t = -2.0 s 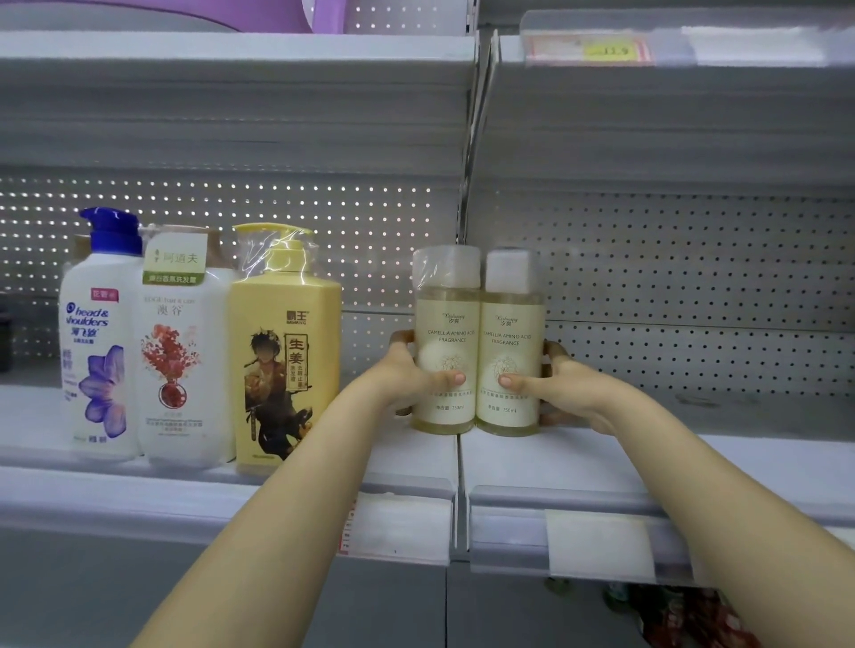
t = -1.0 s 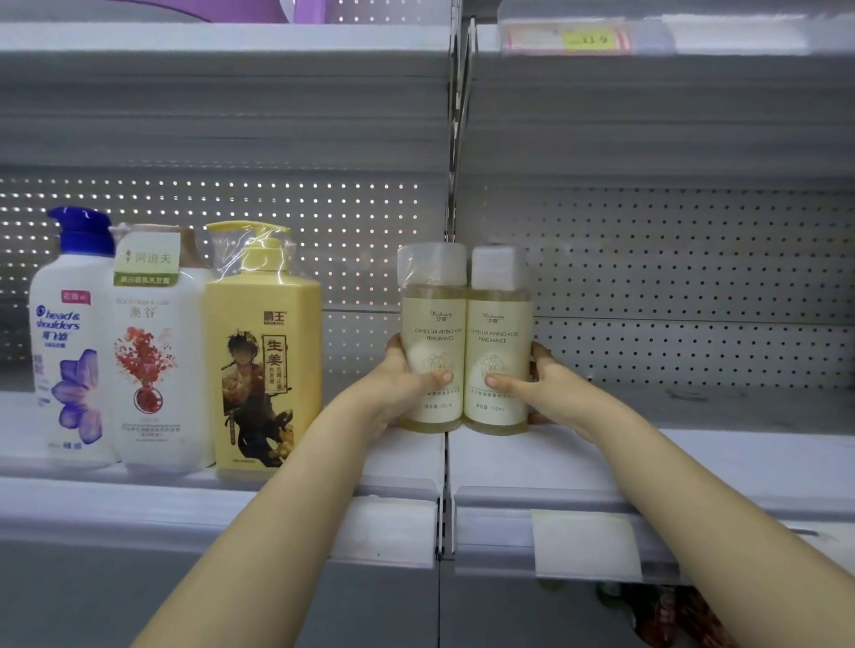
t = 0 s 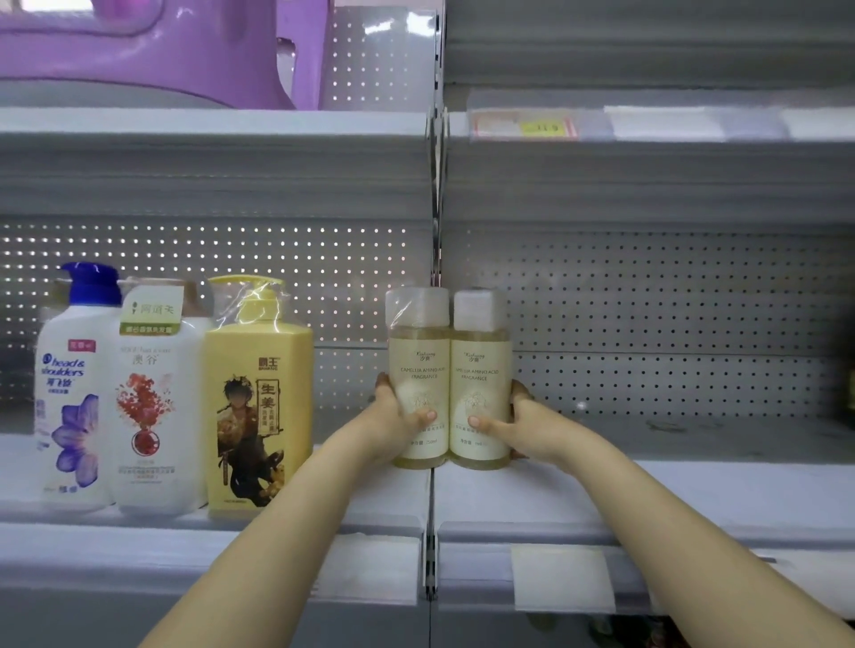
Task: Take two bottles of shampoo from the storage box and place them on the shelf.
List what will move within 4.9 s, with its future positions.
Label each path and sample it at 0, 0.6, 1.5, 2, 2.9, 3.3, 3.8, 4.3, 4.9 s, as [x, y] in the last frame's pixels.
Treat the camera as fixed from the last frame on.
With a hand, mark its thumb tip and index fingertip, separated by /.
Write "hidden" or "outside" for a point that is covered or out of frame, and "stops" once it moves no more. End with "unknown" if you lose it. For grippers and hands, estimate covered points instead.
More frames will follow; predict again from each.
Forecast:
left hand: [435, 409]/[393, 376] [437, 393]/[424, 345] outside unknown
right hand: [463, 414]/[485, 385] [504, 381]/[497, 355] outside outside outside outside outside outside outside

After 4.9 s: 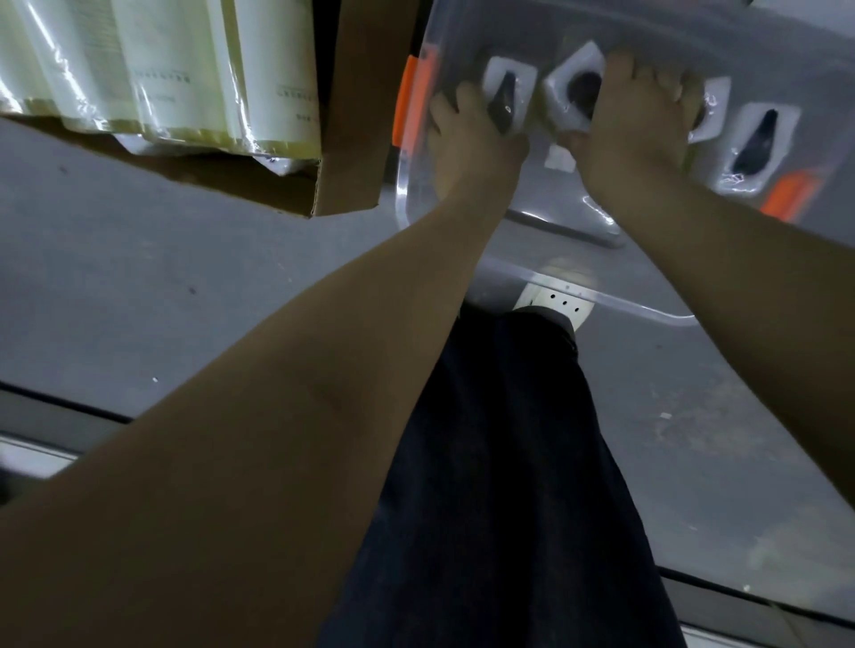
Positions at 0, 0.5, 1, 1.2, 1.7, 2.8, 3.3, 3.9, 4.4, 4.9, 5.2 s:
pale yellow shampoo bottle with white cap: [505, 102] [491, 141] hidden hidden hidden hidden hidden hidden hidden hidden hidden
pale yellow shampoo bottle with white cap: [577, 91] [630, 153] hidden hidden hidden hidden hidden hidden hidden hidden hidden
left hand: [520, 129]/[477, 96] [510, 194]/[454, 134] unknown
right hand: [571, 128]/[622, 55] [629, 197]/[706, 118] unknown

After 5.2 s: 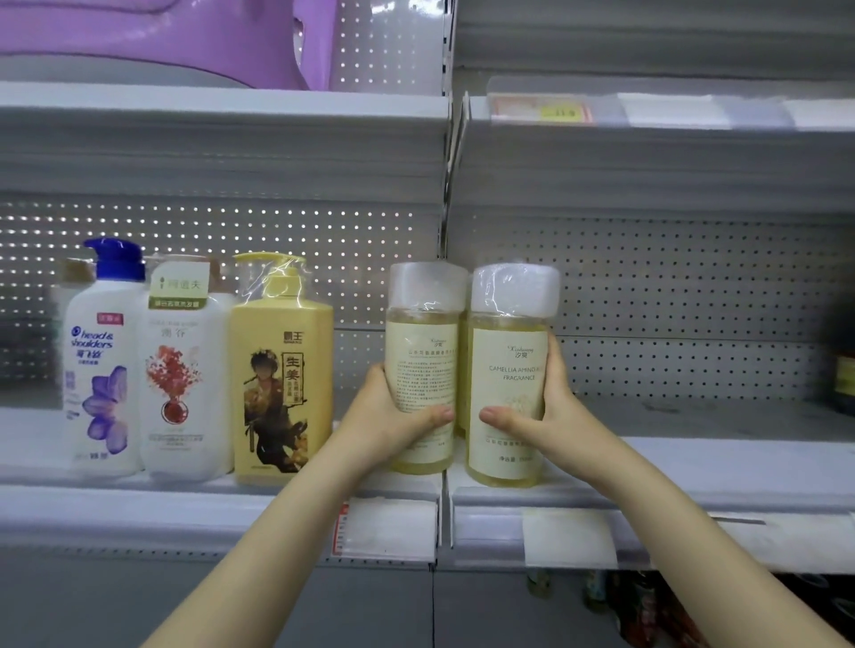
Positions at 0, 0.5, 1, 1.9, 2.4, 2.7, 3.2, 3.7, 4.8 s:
left hand: [452, 413]/[404, 366] [452, 415]/[404, 368] [445, 424]/[413, 368] [446, 423]/[423, 375] [449, 424]/[417, 375] [456, 419]/[412, 373] [438, 422]/[416, 382] [449, 413]/[403, 368] [450, 423]/[401, 363]
right hand: [481, 411]/[532, 320] [502, 405]/[538, 323] [510, 420]/[519, 361] [490, 421]/[501, 354] [483, 419]/[504, 354] [483, 417]/[507, 352] [484, 415]/[505, 355] stops

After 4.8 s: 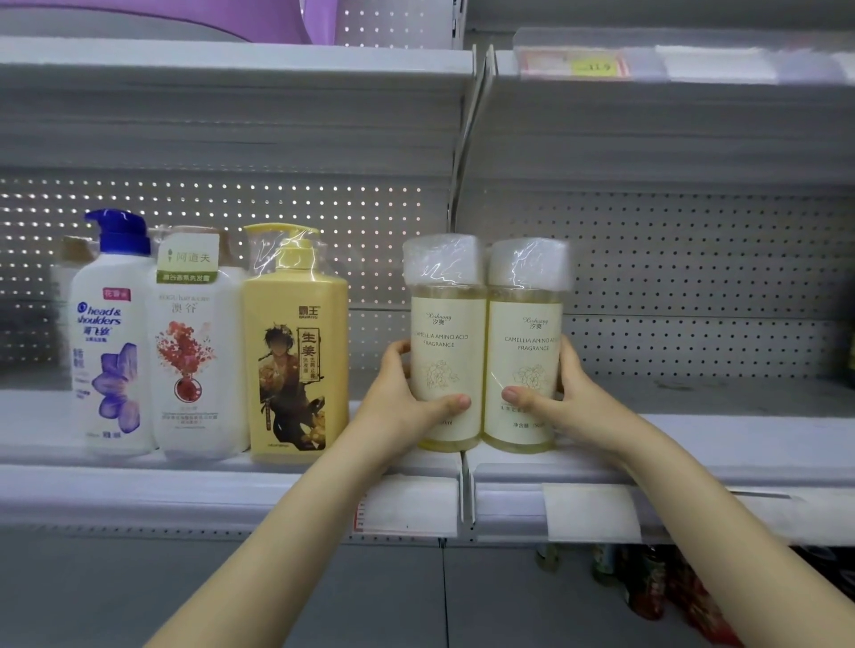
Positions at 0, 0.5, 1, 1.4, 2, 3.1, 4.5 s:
pale yellow shampoo bottle with white cap: [524, 345] [524, 346] [525, 346] [524, 346] [533, 312] stops
left hand: [469, 400]/[417, 340] [467, 407]/[425, 352] [468, 411]/[422, 353] [471, 416]/[431, 363] [326, 420]/[334, 355] outside outside
right hand: [502, 394]/[522, 336] [508, 411]/[526, 333] [506, 416]/[528, 335] [500, 417]/[526, 340] [434, 389]/[456, 320] outside outside

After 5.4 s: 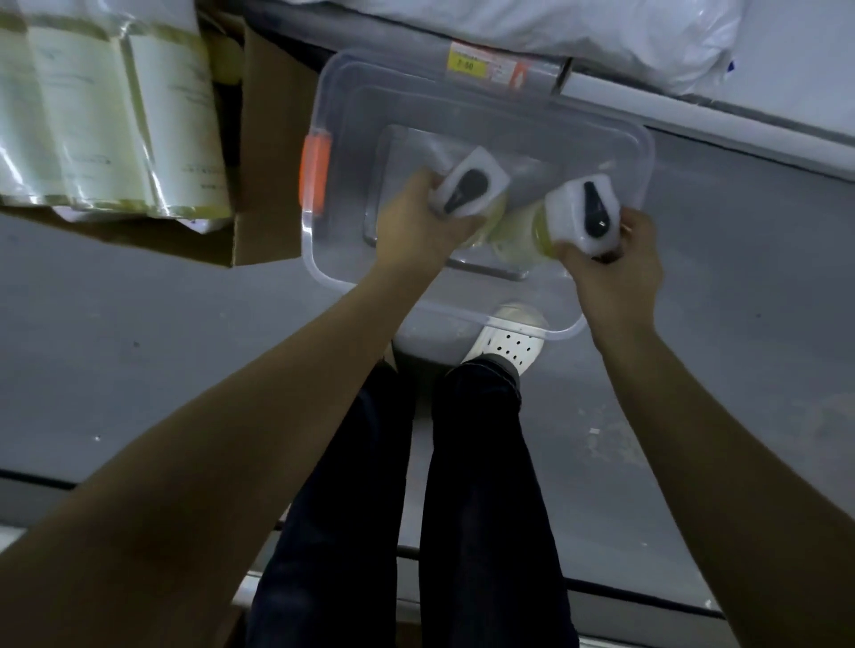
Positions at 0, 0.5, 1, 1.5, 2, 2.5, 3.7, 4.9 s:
pale yellow shampoo bottle with white cap: [561, 222] [532, 200] hidden hidden hidden hidden hidden hidden
left hand: [479, 217]/[448, 194] [425, 234]/[386, 195] unknown
right hand: [558, 247]/[601, 213] [535, 212]/[593, 165] unknown

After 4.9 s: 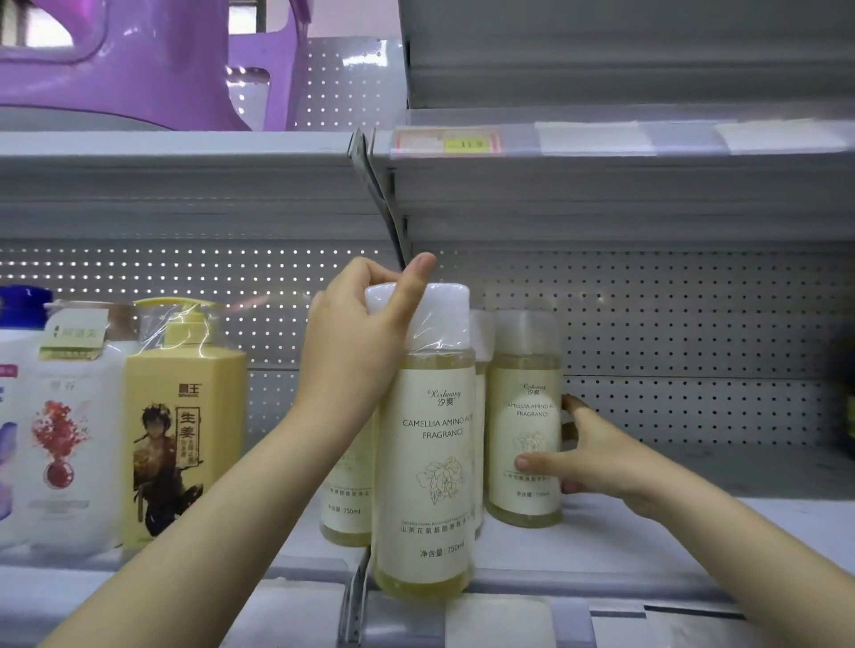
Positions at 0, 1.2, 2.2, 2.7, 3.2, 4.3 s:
pale yellow shampoo bottle with white cap: [425, 441] [426, 443] [425, 438] [425, 440] [546, 417] [521, 411]
pale yellow shampoo bottle with white cap: [525, 418] [501, 390] [500, 389] hidden hidden hidden
left hand: [420, 253]/[398, 303] [441, 270]/[405, 296] [449, 271]/[405, 298] [436, 265]/[404, 296] [525, 221]/[505, 241] [490, 322]/[467, 312]
right hand: [516, 467]/[529, 412] [477, 422]/[489, 399] [493, 389]/[511, 371] [491, 414]/[470, 400] [546, 390]/[531, 339] [515, 429]/[522, 383]

